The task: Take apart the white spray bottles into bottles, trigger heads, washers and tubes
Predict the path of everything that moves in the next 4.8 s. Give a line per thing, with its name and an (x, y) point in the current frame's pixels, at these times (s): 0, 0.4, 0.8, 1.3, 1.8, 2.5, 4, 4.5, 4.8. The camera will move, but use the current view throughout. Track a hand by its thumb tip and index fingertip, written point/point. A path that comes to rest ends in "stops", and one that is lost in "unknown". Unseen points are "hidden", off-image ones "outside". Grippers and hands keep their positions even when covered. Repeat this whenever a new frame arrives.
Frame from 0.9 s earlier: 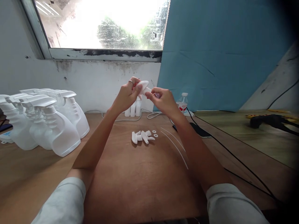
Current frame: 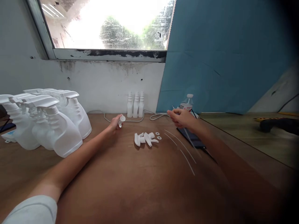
white trigger head: (121, 120) (126, 129) (129, 136) (131, 138) (131, 138) hidden (131, 139) (128, 140) (128, 140)
thin white dip tube: (188, 135) (186, 149) (190, 152) stops
small clear-handled screwdriver: (175, 110) (174, 122) (156, 136) (149, 146) (149, 146) (143, 152) (170, 130) (180, 127) (179, 128)
white plastic spray bottle body: (65, 136) (65, 136) (65, 136) (65, 136) (65, 136) (65, 136) (65, 136) (65, 136) (76, 140)
white trigger head: (47, 103) (47, 103) (47, 103) (47, 103) (47, 103) (47, 103) (47, 103) (47, 103) (69, 105)
left hand: (123, 114)/(122, 120) (126, 121)/(127, 129) (133, 127)/(129, 132) (136, 131)/(131, 135) (135, 131)/(132, 136) unknown
right hand: (164, 112)/(174, 119) (168, 126)/(171, 125) (153, 132)/(146, 131) (147, 147)/(141, 146) (146, 145)/(140, 147) (142, 152)/(134, 149) (162, 127)/(162, 138) (172, 121)/(168, 133) (170, 123)/(167, 134)

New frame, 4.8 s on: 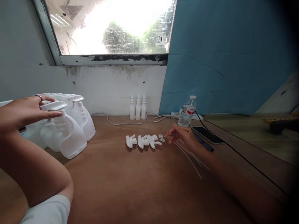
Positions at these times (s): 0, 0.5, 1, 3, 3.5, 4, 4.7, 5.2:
small clear-handled screwdriver: (182, 129) (152, 116) (150, 121) hidden hidden hidden (149, 142) (156, 162)
white plastic spray bottle body: (82, 142) (99, 147) (113, 174) (121, 112) (124, 109) (127, 108) stops
white trigger head: (76, 109) (107, 111) (140, 119) hidden hidden hidden (144, 166) (140, 165)
right hand: (173, 124)/(170, 135) (139, 121)/(137, 116) (138, 135)/(138, 127) unknown

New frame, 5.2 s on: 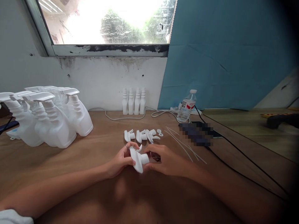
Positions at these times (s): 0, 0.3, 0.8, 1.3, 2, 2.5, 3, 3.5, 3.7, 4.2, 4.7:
small clear-handled screwdriver: (154, 156) (152, 141) (159, 136) (178, 124) (168, 148) (161, 162) (161, 163) (156, 156) (159, 165) (155, 174) (153, 180)
white trigger head: (138, 159) (137, 157) (134, 154) (135, 152) (131, 154) (132, 156) (131, 159) (129, 158) (129, 159) (128, 157) (128, 156)
thin white dip tube: (169, 158) (180, 156) (180, 149) (191, 146) (189, 146) stops
left hand: (137, 163)/(137, 149) (140, 159)/(137, 147) (140, 153)/(134, 147) (138, 153)/(135, 143) (135, 148)/(132, 144) (136, 150)/(132, 145) (135, 154)/(134, 146) (133, 153)/(133, 146) (134, 153)/(133, 146) (132, 153)/(132, 146) (132, 152)/(131, 146)
right hand: (146, 167)/(144, 157) (146, 161)/(152, 162) (149, 152)/(161, 158) (174, 124)/(172, 123) (169, 135)/(157, 139) (156, 157)/(155, 164) (146, 162)/(148, 172) (148, 154)/(146, 167) (147, 163)/(145, 174) (144, 169)/(140, 178) (143, 176)/(140, 182)

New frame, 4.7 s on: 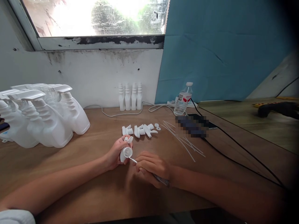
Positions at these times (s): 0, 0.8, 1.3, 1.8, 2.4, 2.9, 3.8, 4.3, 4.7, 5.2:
small clear-handled screwdriver: (152, 173) (149, 170) (150, 168) (168, 125) (173, 122) (173, 123) (146, 98) (183, 71) (180, 96) (252, 51)
white trigger head: (126, 151) (129, 149) (128, 150) (133, 145) (138, 147) (136, 146) stops
small white washer: (128, 152) (132, 147) (132, 147) (158, 125) stops
white plastic spray bottle body: hidden hidden hidden hidden hidden hidden (105, 133) (120, 101) (93, 117) (106, 102)
white trigger head: hidden hidden hidden hidden hidden hidden (113, 94) (161, 64) (156, 95) (221, 51)
left hand: (130, 147)/(130, 142) (133, 142)/(129, 140) (134, 140)/(129, 139) (135, 146)/(134, 133) (138, 161)/(145, 146) unknown
right hand: (142, 170)/(139, 175) (140, 166)/(135, 167) (139, 162)/(134, 159) (161, 121)/(158, 126) (165, 117)/(161, 123) (164, 117)/(161, 124) (127, 109)/(129, 98) (150, 72)/(151, 80) (145, 103)/(145, 93) (205, 61)/(214, 44)

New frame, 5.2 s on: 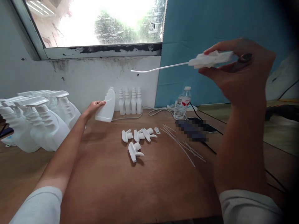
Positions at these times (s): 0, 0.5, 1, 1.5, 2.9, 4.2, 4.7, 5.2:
small clear-handled screwdriver: (239, 60) (267, 55) (214, 71) (157, 137) (160, 165) (183, 116) (161, 144) (166, 161)
white plastic spray bottle body: (106, 107) (115, 103) stops
white trigger head: (211, 60) (249, 43) (192, 63) (150, 133) (138, 161) (134, 159) stops
thin white dip tube: (160, 68) (172, 52) hidden hidden (160, 135) (188, 153) stops
left hand: (106, 102)/(105, 104) (116, 103)/(113, 102) (119, 102)/(117, 101) (145, 180)/(147, 173) (139, 169)/(138, 159) (134, 145)/(138, 152) stops
right hand: (198, 69)/(204, 54) (212, 63)/(228, 46) (181, 79)/(193, 72) (161, 134)/(148, 124) (145, 166)/(157, 165) (177, 111)/(173, 120) (153, 142)/(148, 142) (162, 156)/(154, 162)

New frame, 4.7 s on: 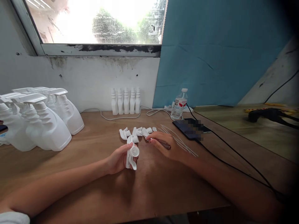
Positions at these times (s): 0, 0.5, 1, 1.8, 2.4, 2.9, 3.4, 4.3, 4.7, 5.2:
small clear-handled screwdriver: (160, 142) (165, 158) (166, 165) (162, 162) (161, 153) (159, 153) (162, 157) (170, 183) (176, 136) (172, 129)
white trigger head: (132, 156) (133, 155) (135, 158) (131, 158) (130, 159) (132, 162) (132, 165) (133, 161) stops
small white washer: hidden hidden hidden hidden hidden (137, 159) (139, 161) (144, 164) (157, 127) (156, 128)
left hand: (133, 142)/(138, 149) (134, 142)/(137, 150) (137, 145)/(137, 151) (135, 145)/(135, 151) (136, 146)/(134, 155) (138, 147)/(136, 155) (140, 150)/(137, 155) (138, 147)/(138, 154) stops
right hand: (153, 140)/(147, 141) (161, 154)/(154, 159) (159, 161)/(156, 167) (157, 157)/(153, 166) (155, 150)/(152, 156) (142, 158)/(145, 156) (140, 164)/(147, 160) (146, 170)/(150, 173) (159, 126)/(164, 130) (158, 125)/(163, 128)

